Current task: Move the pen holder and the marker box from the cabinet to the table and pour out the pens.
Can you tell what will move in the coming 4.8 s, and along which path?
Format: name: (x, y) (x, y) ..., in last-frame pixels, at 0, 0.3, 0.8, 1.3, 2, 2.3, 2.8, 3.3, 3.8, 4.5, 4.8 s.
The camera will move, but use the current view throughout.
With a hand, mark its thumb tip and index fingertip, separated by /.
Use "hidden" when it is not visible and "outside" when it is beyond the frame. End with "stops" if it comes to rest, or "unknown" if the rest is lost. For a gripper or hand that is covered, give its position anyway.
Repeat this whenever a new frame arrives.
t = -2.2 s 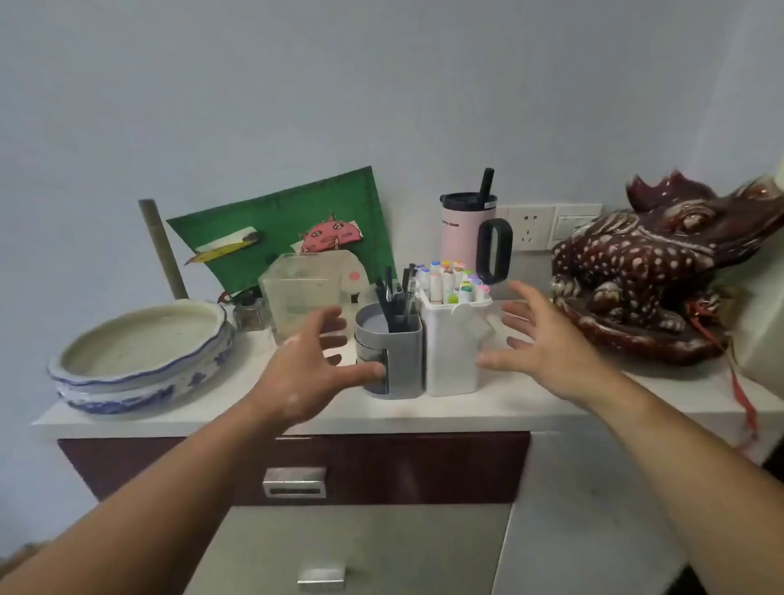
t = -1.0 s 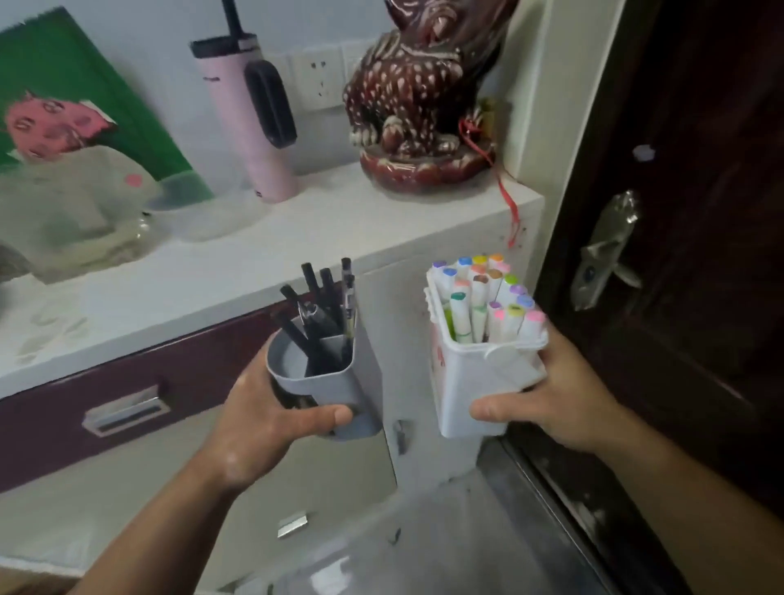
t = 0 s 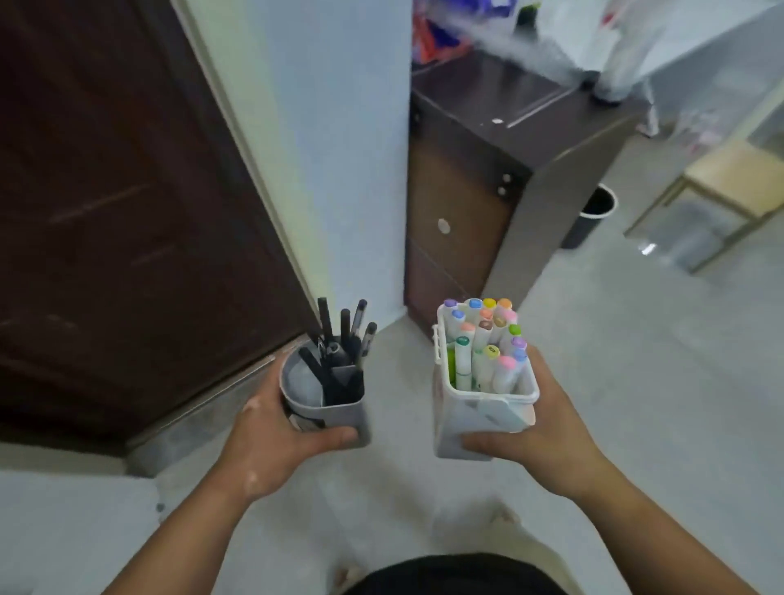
gray pen holder: (326, 397) (586, 344) (763, 217) outside (768, 11) outside outside outside outside (654, 13) (664, 15)
white marker box: (483, 399) (729, 381) outside outside outside outside outside outside outside stops
bunch of black pens: (338, 346) (616, 298) outside outside outside outside outside outside outside (671, 1) (680, 15)
bunch of white markers: (485, 343) (773, 321) outside outside outside outside outside outside outside stops
lime green marker: (451, 366) (693, 345) outside outside outside outside outside outside (614, 2) hidden hidden
left hand: (357, 441)/(318, 351) (618, 378)/(566, 309) (780, 246)/(746, 205) outside (782, 20)/(748, 15) outside outside outside (659, 4)/outside (654, 29)/(645, 9) (657, 19)/(660, 5)
right hand: (458, 444)/(480, 341) (706, 408)/(732, 319) outside outside outside outside outside (669, 3)/outside (626, 14)/outside (669, 23)/(652, 2) (663, 36)/(653, 12)

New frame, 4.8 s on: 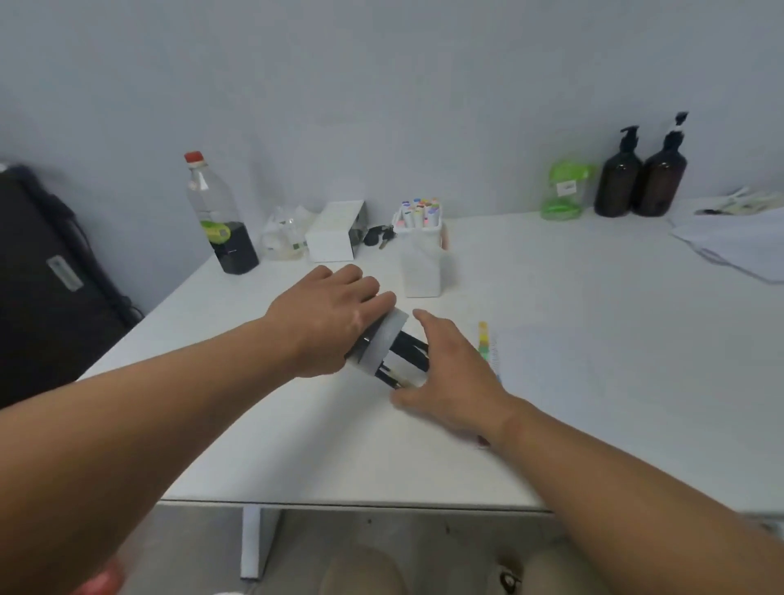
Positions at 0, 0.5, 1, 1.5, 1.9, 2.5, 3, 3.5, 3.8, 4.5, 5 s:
gray pen holder: (375, 339) (316, 290) (317, 282) (324, 272) (321, 262) stops
white marker box: (420, 258) (420, 258) (420, 258) (420, 258) (420, 258) (426, 258) (400, 248) (373, 336) (381, 329) (356, 315) (335, 316)
bunch of black pens: (405, 361) (397, 357) (372, 337) (371, 303) (419, 301) stops
bunch of white markers: (419, 215) (419, 215) (419, 215) (419, 215) (419, 215) (422, 214) (416, 193) (415, 294) (414, 357) (390, 333) (383, 345)
lime green marker: hidden hidden hidden hidden hidden hidden hidden hidden (408, 373) (382, 358) (360, 369)
left hand: (350, 341)/(385, 304) (293, 302)/(321, 254) (340, 285)/(303, 265) (344, 284)/(310, 260) (370, 300)/(356, 279) (434, 265)/(419, 220) (419, 245)/(406, 196) (357, 376)/(396, 282) (359, 355)/(425, 289) (329, 336)/(387, 272) (324, 352)/(357, 266)
right hand: (390, 395)/(414, 312) (390, 378)/(413, 344) (382, 365)/(388, 336) (381, 328)/(387, 299) (445, 325)/(450, 313) (462, 305)/(466, 287) (454, 312)/(471, 262) (374, 386)/(421, 290) (377, 386)/(411, 310) (387, 368)/(398, 305) (364, 379)/(385, 310)

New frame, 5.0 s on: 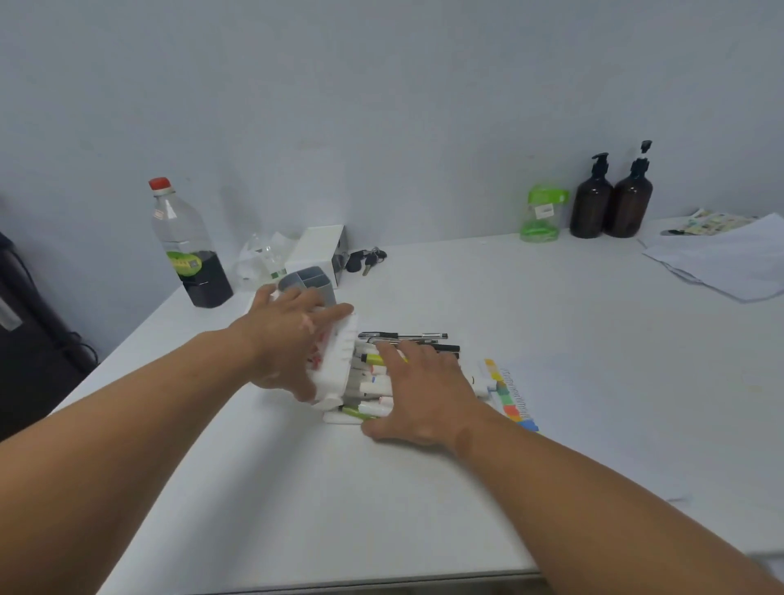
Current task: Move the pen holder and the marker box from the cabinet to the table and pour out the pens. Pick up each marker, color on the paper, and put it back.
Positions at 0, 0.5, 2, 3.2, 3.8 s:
white marker box: (331, 358) (281, 353) (242, 325) (251, 327) (251, 327)
bunch of white markers: (382, 385) (405, 361) (400, 353) stops
lime green marker: (359, 413) (364, 394) (371, 400) (454, 413) (459, 381)
paper with color swatches: (576, 417) (576, 417) (576, 417) (650, 454) (597, 443)
left hand: (320, 399)/(351, 302) (280, 395)/(293, 298) (254, 332)/(231, 295) (440, 411)/(444, 408) (453, 378)/(447, 379)
right hand: (364, 425)/(381, 346) (358, 401)/(376, 332) (373, 406)/(377, 347) (595, 495)/(586, 459) (566, 434)/(546, 395)

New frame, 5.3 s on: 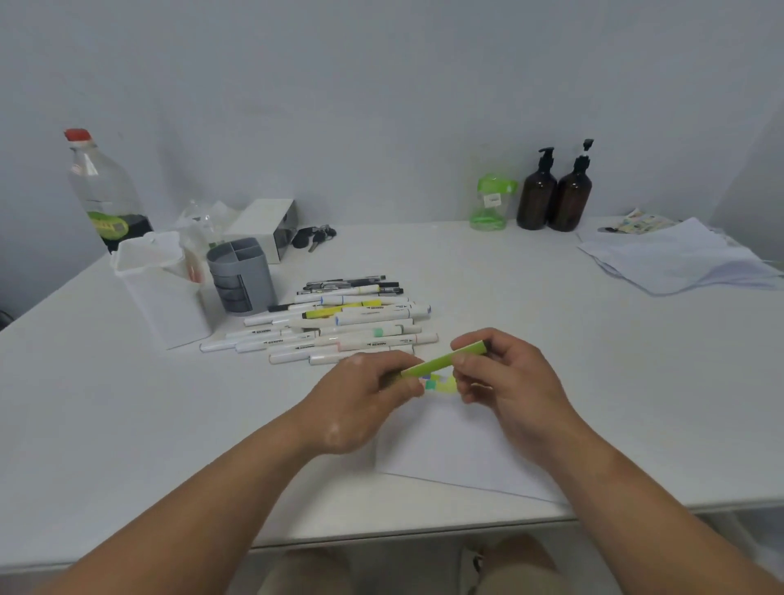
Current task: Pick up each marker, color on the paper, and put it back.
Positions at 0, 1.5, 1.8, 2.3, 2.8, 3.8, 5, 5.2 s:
lime green marker: (441, 362) (571, 363) (561, 362) (557, 365) (560, 364) (579, 332) (466, 304) (459, 305)
left hand: (414, 378)/(424, 388) (505, 414)/(494, 373) (502, 410)/(492, 373) (502, 415)/(492, 373) (502, 413)/(490, 374) (469, 371)/(459, 342) (411, 323)/(421, 316) (410, 322)/(414, 313)
right hand: (449, 362)/(451, 354) (535, 378)/(534, 379) (528, 378)/(525, 378) (522, 380)/(523, 381) (528, 377)/(527, 380) (535, 336)/(538, 337) (449, 308)/(445, 309) (444, 309)/(439, 308)

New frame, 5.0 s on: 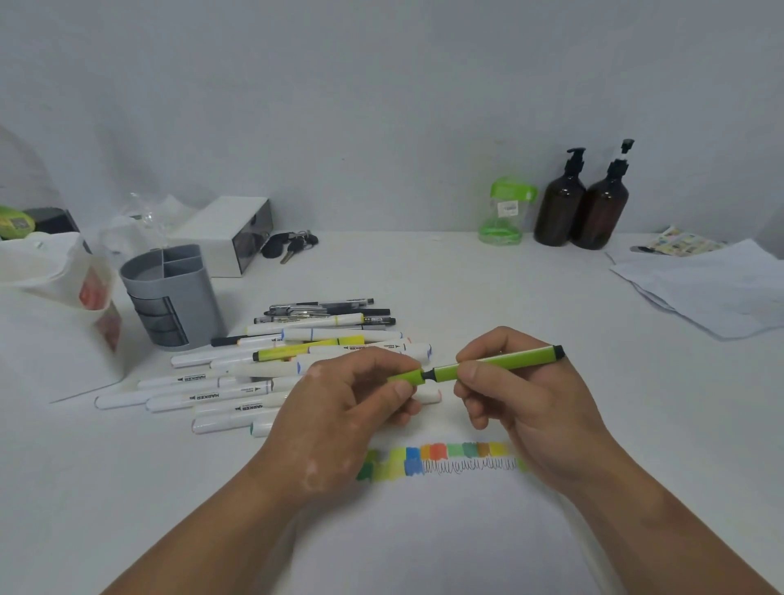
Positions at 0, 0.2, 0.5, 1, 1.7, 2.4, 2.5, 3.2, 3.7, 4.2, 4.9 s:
lime green marker: (490, 363) (478, 365) (475, 368) (403, 375) (515, 344) (492, 364) stops
white marker with coral tip: (424, 396) (424, 396) (424, 396) (424, 396) (424, 396) (415, 378) (430, 367) (415, 353) (457, 368) (530, 372) (398, 430)
left hand: (403, 384)/(419, 375) (402, 384)/(409, 370) (401, 384)/(407, 378) (378, 363)/(385, 336) (393, 376)/(397, 375) (370, 348)/(374, 352) (383, 355)/(386, 354) (379, 357)/(367, 332) (420, 384)/(418, 401) (347, 571)/(358, 456) (355, 534)/(352, 437)
right hand: (464, 373)/(456, 369) (457, 373)/(447, 368) (444, 378)/(443, 372) (443, 405)/(443, 397) (522, 356)/(521, 348) (457, 375)/(455, 367) (469, 364)/(464, 351) (456, 365)/(459, 356) (435, 379)/(430, 375) (491, 380)/(476, 381) (348, 462)/(352, 456)

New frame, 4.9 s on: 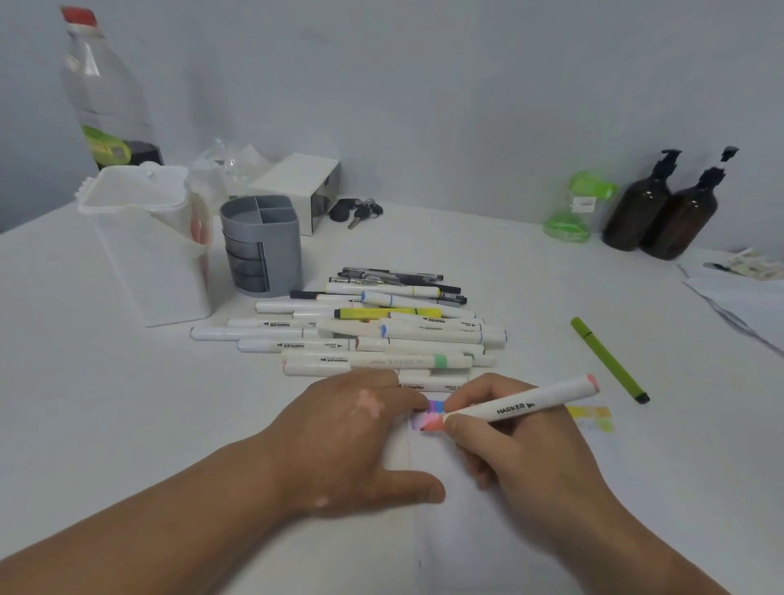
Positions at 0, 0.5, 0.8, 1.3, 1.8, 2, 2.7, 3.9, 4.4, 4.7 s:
white marker with coral tip: (512, 404) (499, 419) (499, 414) (505, 413) (613, 374) (613, 301) (569, 335) (500, 317) (565, 333) (570, 322)
left hand: (451, 494)/(438, 405) (447, 499)/(439, 405) (446, 499)/(437, 408) (446, 499)/(438, 404) (428, 419)/(415, 364) (390, 327)/(418, 303) (437, 359)/(448, 350) (416, 329)/(419, 291) (430, 382)/(439, 379) (428, 379)/(436, 379)
right hand: (447, 426)/(447, 422) (430, 442)/(435, 437) (434, 437)/(436, 432) (443, 435)/(441, 425) (523, 372)/(525, 371) (519, 322)/(523, 327) (516, 347)/(519, 342) (528, 350)/(527, 350) (582, 366)/(586, 376) (522, 367)/(518, 367)

